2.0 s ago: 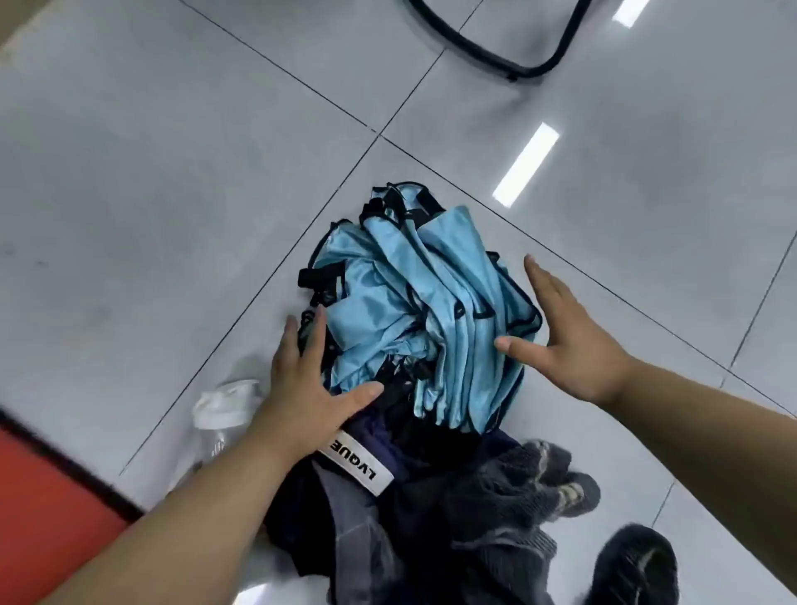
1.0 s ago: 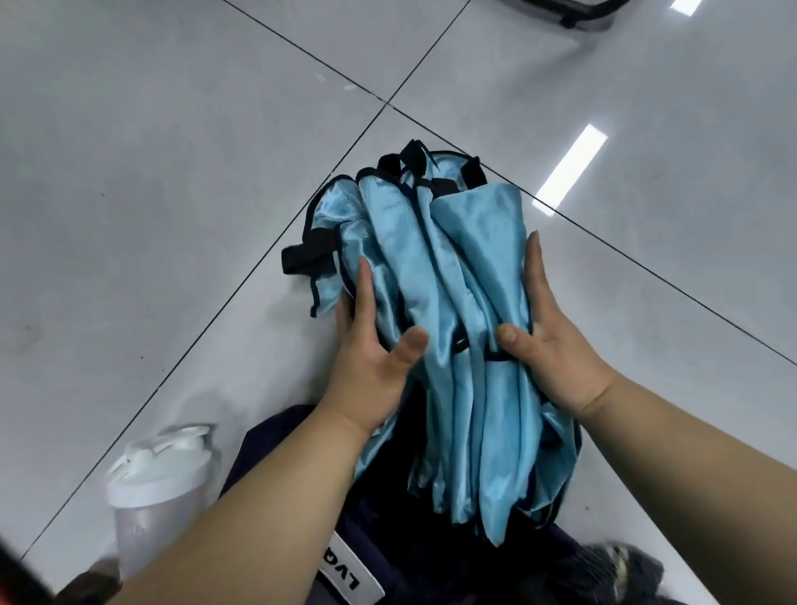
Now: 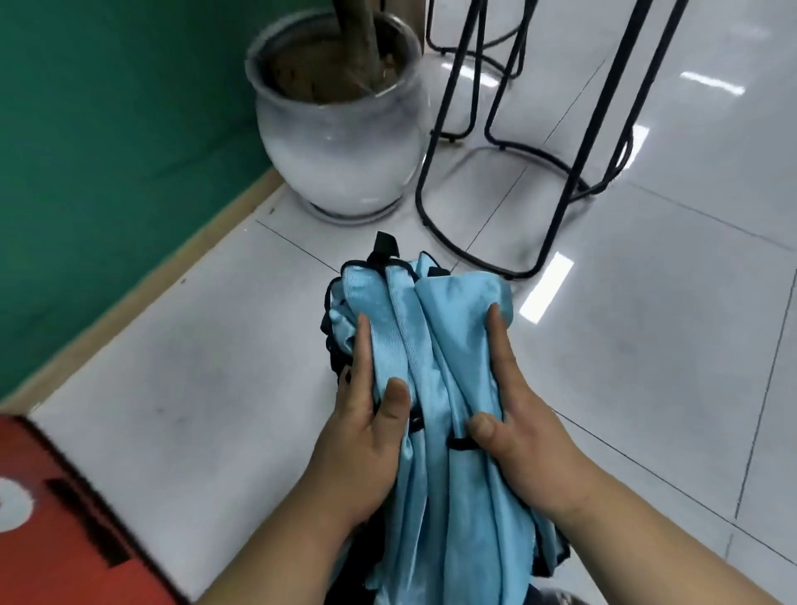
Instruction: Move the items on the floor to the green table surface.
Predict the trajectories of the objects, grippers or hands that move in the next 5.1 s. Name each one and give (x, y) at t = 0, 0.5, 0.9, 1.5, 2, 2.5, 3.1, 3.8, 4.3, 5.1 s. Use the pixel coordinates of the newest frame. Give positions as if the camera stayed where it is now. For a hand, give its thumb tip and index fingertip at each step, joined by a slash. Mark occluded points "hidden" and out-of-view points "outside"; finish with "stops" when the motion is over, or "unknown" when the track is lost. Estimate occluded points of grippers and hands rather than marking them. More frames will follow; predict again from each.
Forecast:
bundle of light blue vests: (438, 418) hidden hidden hidden hidden outside outside stops

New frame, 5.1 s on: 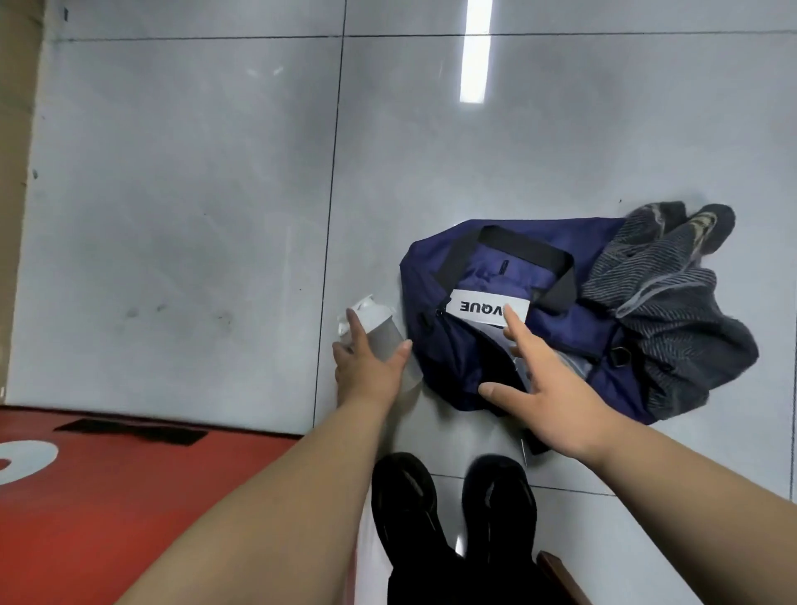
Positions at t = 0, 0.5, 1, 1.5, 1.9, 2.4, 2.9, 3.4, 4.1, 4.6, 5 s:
translucent shaker bottle with white lid: (381, 339) (389, 340) (454, 316) (437, 326) (442, 335) (445, 328) (382, 329) hidden hidden hidden hidden
navy duffel bag: (511, 318) (511, 318) (511, 318) (511, 318) (511, 318) (523, 319) (568, 318) hidden hidden hidden hidden
gray striped cloth: (673, 306) (673, 306) (673, 306) (688, 264) (666, 284) (669, 302) hidden hidden hidden hidden hidden
left hand: (408, 339)/(346, 309) (414, 342)/(362, 288) (485, 325)/(455, 235) (473, 331)/(434, 237) (472, 336)/(432, 253) (481, 324)/(434, 230) (452, 312)/outside unknown
right hand: (479, 386)/(507, 302) (497, 370)/(532, 287) (611, 324)/(637, 242) (595, 327)/(589, 284) (552, 337)/(541, 284) (592, 313)/(580, 295) outside unknown

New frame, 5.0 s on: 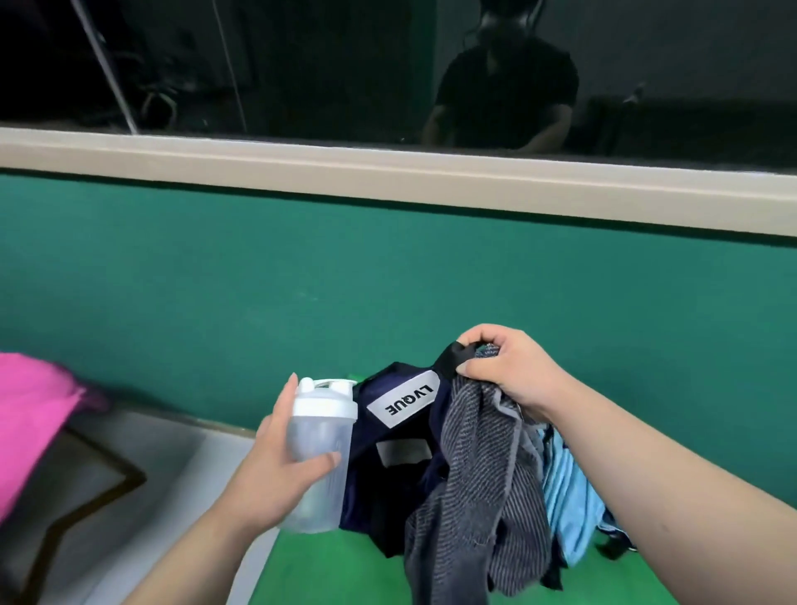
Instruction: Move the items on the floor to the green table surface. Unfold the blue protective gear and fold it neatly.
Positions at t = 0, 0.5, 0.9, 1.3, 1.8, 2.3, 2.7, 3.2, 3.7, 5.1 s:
light blue vest with black trim: hidden hidden hidden hidden hidden hidden (624, 511) (624, 511) (624, 511) outside
translucent shaker bottle with white lid: (319, 455) (296, 454) (341, 444) (400, 431) (452, 427) (495, 405) stops
navy duffel bag: (396, 449) (352, 396) (372, 395) (377, 400) stops
gray striped cloth: (479, 493) (408, 411) (439, 412) (481, 407) (492, 426) (478, 464) stops
left hand: (341, 457)/(297, 372) (311, 436)/(271, 369) (357, 415)/(324, 358) (419, 404)/(394, 346) (475, 405)/(457, 346) (510, 397)/(488, 357) (512, 488)/(498, 443) outside/(579, 565) outside outside
right hand: (459, 375)/(458, 357) (381, 320)/(381, 303) (421, 334)/(420, 314) (506, 330)/(504, 315) (526, 351)/(532, 347) (582, 432)/(580, 427) (612, 509)/(609, 505) (669, 559)/(663, 547) (639, 570)/(639, 533) outside

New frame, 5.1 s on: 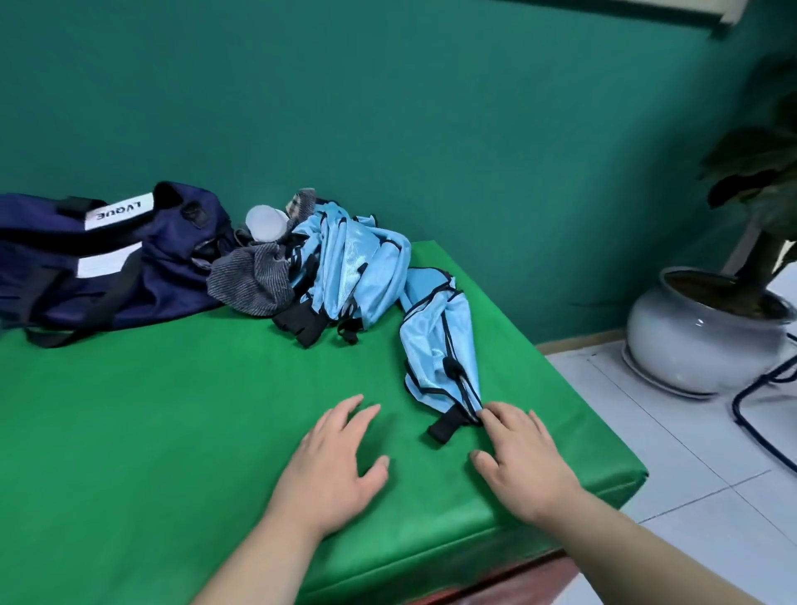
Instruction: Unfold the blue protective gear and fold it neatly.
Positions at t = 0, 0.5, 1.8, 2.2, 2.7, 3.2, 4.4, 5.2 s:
light blue vest with black trim: (440, 343) (446, 361) (458, 366) (463, 365) (455, 377) (473, 380) (481, 379) (485, 379)
left hand: (386, 455)/(375, 399) (381, 459)/(371, 415) (424, 325)/(408, 316) (421, 360)/(420, 342) (385, 446)/(393, 417) (377, 429)/(389, 403) (396, 441)/(401, 429) (388, 434)/(395, 410)
right hand: (476, 447)/(475, 405) (472, 434)/(476, 426) (513, 413)/(514, 434) (510, 393)/(505, 393) (441, 458)/(429, 433) (520, 444)/(505, 439) (451, 459)/(458, 435) (514, 437)/(493, 431)

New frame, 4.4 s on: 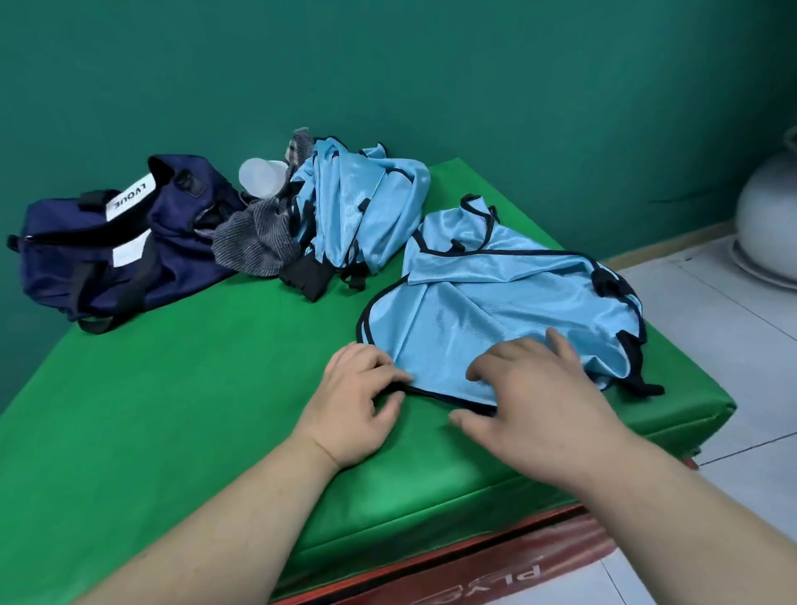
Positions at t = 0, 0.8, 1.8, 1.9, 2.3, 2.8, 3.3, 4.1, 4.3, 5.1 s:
light blue vest with black trim: (498, 312) (503, 311) (499, 302) (499, 303) (496, 299) (491, 305) (471, 273) hidden hidden hidden
left hand: (401, 392)/(409, 378) (391, 385)/(402, 357) (378, 376)/(384, 366) (373, 377)/(383, 367) (369, 360)/(372, 366) (379, 358)/(376, 363) (254, 276)/(255, 265) unknown
right hand: (450, 411)/(468, 381) (536, 378)/(510, 373) (519, 356)/(507, 347) (524, 365)/(503, 350) (531, 361)/(525, 356) (560, 326)/(557, 331) (694, 185)/(649, 190) unknown

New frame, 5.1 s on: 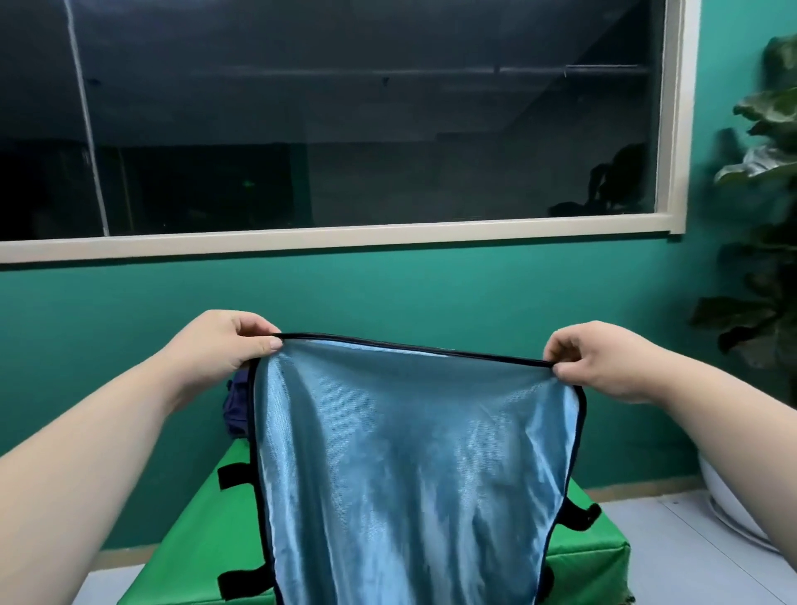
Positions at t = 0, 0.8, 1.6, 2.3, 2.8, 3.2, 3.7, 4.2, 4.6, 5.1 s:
light blue vest with black trim: (413, 472) (427, 476) (385, 296) (412, 478) (409, 526) (408, 513) (405, 521) (418, 510) stops
left hand: (281, 347)/(284, 344) (293, 374)/(289, 376) (282, 212)/(282, 211) (285, 474)/(283, 472) (303, 480)/(303, 481) (328, 438)/(329, 439) (333, 453)/(332, 451) (307, 507)/(313, 497) (292, 515)/(291, 506) (290, 578)/(287, 560)
right hand: (559, 372)/(550, 370) (555, 364)/(551, 361) (472, 200)/(471, 194) (533, 439)/(529, 432) (499, 451)/(495, 447) (470, 431)/(470, 434) (460, 442)/(457, 441) (351, 503)/(349, 492) (313, 531)/(317, 501) (308, 528)/(316, 504)

